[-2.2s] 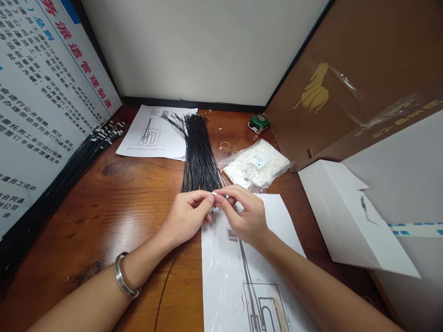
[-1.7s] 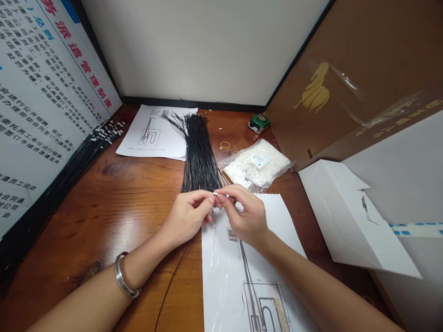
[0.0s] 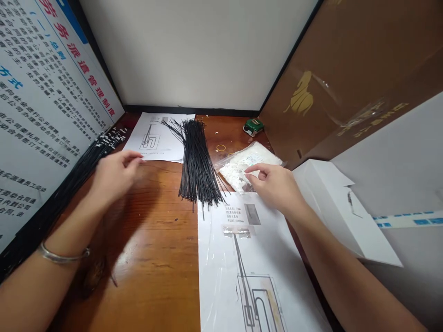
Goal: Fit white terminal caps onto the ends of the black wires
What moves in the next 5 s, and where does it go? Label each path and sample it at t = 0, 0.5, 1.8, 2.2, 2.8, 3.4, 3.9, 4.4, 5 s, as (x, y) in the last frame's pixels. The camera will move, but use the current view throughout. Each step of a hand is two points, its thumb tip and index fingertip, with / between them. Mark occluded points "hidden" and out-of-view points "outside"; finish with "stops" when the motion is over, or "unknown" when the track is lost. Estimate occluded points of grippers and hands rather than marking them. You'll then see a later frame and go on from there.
thin black wire: (100, 235) (74, 214) stops
thin black wire: hidden hidden (205, 205) (206, 196) (194, 213) (187, 242) (174, 254) (189, 250) (191, 251)
small white terminal cap: hidden hidden (229, 171) (212, 192) (205, 191) (206, 191) (207, 191) (205, 193) (203, 195)
left hand: (140, 161)/(143, 160) (172, 178)/(173, 179) (215, 211)/(207, 208) (202, 189)/(205, 206) (203, 204)/(202, 224) (200, 194)/(202, 203) (206, 208)/(202, 221) (201, 198)/(203, 200) (198, 195)/(199, 200)
right hand: (251, 176)/(246, 177) (247, 177)/(244, 174) (234, 171)/(231, 174) (214, 195)/(212, 198) (204, 194)/(205, 197) (186, 234)/(185, 242) (211, 189)/(210, 193) (195, 214)/(194, 221) (206, 194)/(205, 197)

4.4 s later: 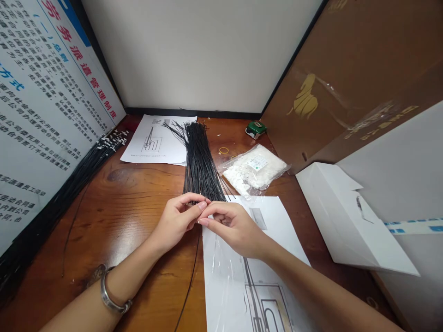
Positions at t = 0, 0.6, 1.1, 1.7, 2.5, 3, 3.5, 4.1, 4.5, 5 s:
thin black wire: (196, 258) (198, 259) (175, 263) (177, 265) (178, 266) (178, 267) (178, 268) (180, 269) (179, 269) (176, 270)
right hand: (201, 219)/(199, 226) (212, 199)/(211, 202) (209, 203)/(210, 201) (210, 201)/(207, 200) (215, 195)/(212, 194) (210, 202)/(209, 201) (211, 203)/(209, 203) (216, 200)/(211, 198) (214, 203)/(208, 204) (213, 207)/(216, 219)

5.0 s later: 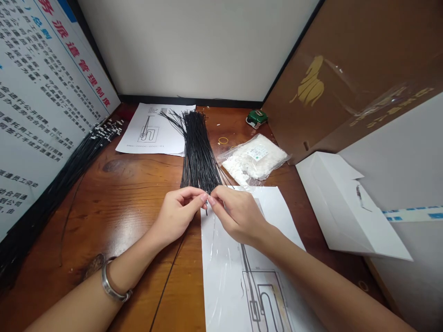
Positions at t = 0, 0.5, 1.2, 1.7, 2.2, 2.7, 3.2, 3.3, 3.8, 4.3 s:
thin black wire: (174, 259) (175, 260) (172, 261) (171, 261) (169, 261) (157, 263) stops
left hand: (209, 196)/(209, 203) (212, 201)/(212, 207) (212, 204)/(211, 211) (211, 203)/(211, 211) (212, 204)/(209, 214) (211, 204)/(208, 213) (212, 202)/(210, 209) (212, 203)/(209, 207) (213, 201)/(209, 204) (211, 200)/(208, 203)
right hand: (211, 197)/(214, 209) (218, 195)/(218, 207) (215, 200)/(220, 212) (214, 199)/(219, 213) (213, 201)/(219, 215) (214, 202)/(221, 216) (214, 201)/(222, 215) (215, 200)/(222, 214) (214, 198)/(221, 210) (213, 199)/(218, 212)

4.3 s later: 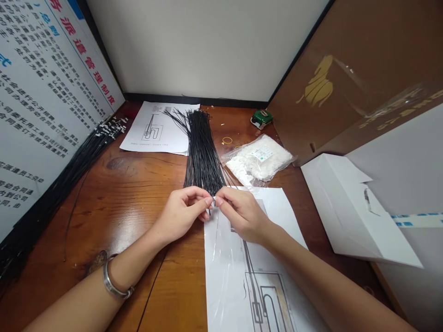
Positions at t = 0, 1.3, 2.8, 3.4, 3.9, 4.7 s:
thin black wire: (163, 261) (166, 262) (171, 260) (173, 260) (116, 245) hidden
left hand: (216, 199)/(212, 203) (215, 197)/(212, 202) (216, 198)/(213, 203) (216, 202)/(219, 202) (126, 145)/(128, 134) (126, 180)/(125, 173)
right hand: (217, 199)/(222, 211) (218, 197)/(221, 210) (219, 198)/(219, 208) (231, 183)/(226, 193) (223, 194)/(219, 192) (218, 209)/(213, 212)

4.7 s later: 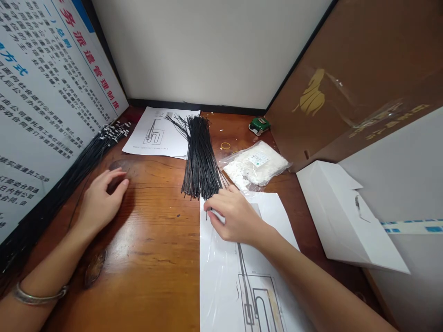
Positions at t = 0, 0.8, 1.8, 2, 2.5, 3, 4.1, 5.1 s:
thin black wire: (206, 201) (203, 201) (206, 207) (208, 209) (195, 244) (182, 251) stops
left hand: (127, 181)/(127, 175) (188, 191)/(190, 198) (210, 211)/(200, 226) (205, 196)/(200, 218) (206, 195)/(201, 204) (208, 210)/(198, 220) (201, 191)/(205, 204) (205, 196)/(206, 206)
right hand: (214, 212)/(209, 214) (207, 203)/(205, 211) (214, 206)/(200, 195) (212, 207)/(200, 210) (199, 230)/(190, 233) (212, 203)/(201, 196) (249, 175)/(245, 168) (249, 171)/(246, 173)

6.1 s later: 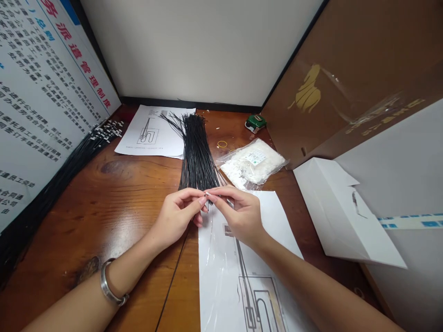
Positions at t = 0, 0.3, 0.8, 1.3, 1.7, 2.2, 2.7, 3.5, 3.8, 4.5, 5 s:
thin black wire: (181, 255) (181, 256) (180, 256) (174, 260) (171, 261) (172, 261) (172, 262) (172, 262) stops

